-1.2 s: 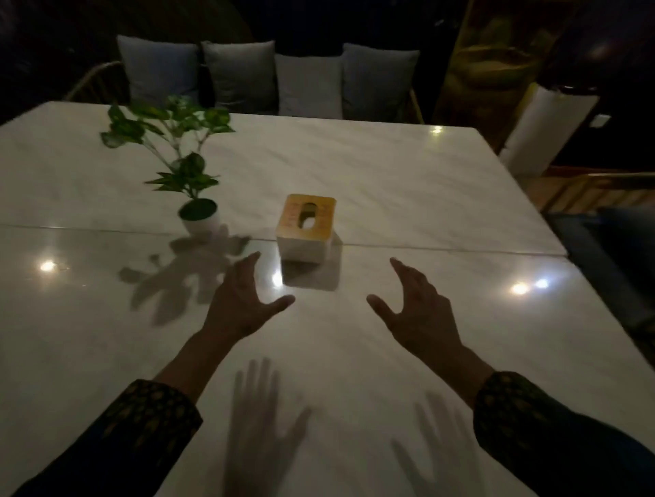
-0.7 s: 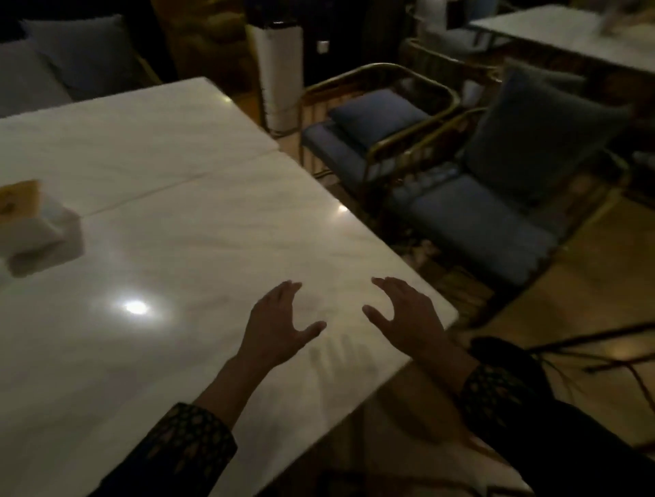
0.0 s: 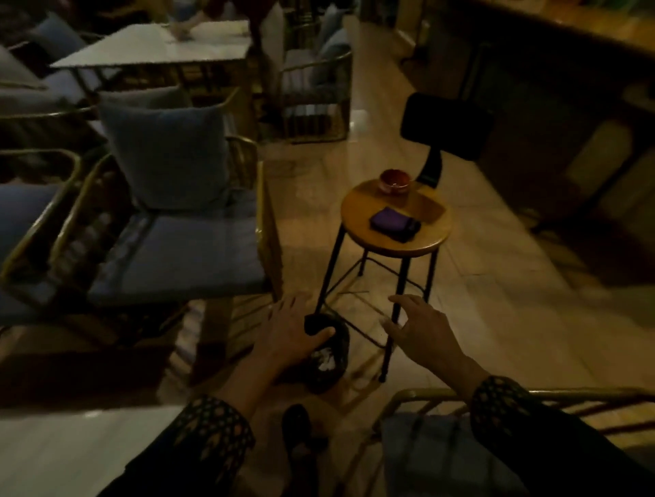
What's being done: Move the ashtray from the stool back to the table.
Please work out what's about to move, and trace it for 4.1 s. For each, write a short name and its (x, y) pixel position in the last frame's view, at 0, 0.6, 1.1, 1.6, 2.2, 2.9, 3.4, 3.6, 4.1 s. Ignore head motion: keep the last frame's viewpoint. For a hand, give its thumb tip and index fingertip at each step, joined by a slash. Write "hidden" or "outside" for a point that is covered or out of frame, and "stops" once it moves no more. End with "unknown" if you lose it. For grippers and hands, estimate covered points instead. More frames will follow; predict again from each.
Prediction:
red round ashtray: (395, 182) (395, 182) (394, 177) (391, 183) (220, 265) outside hidden hidden hidden
left hand: (333, 325)/(309, 289) (361, 221)/(352, 205) (369, 209)/(359, 196) (364, 211)/(355, 198) (165, 325)/(166, 320) outside unknown
right hand: (381, 320)/(388, 299) (395, 210)/(412, 194) (381, 184)/(409, 161) (378, 189)/(400, 171) (218, 293)/(216, 242) outside unknown

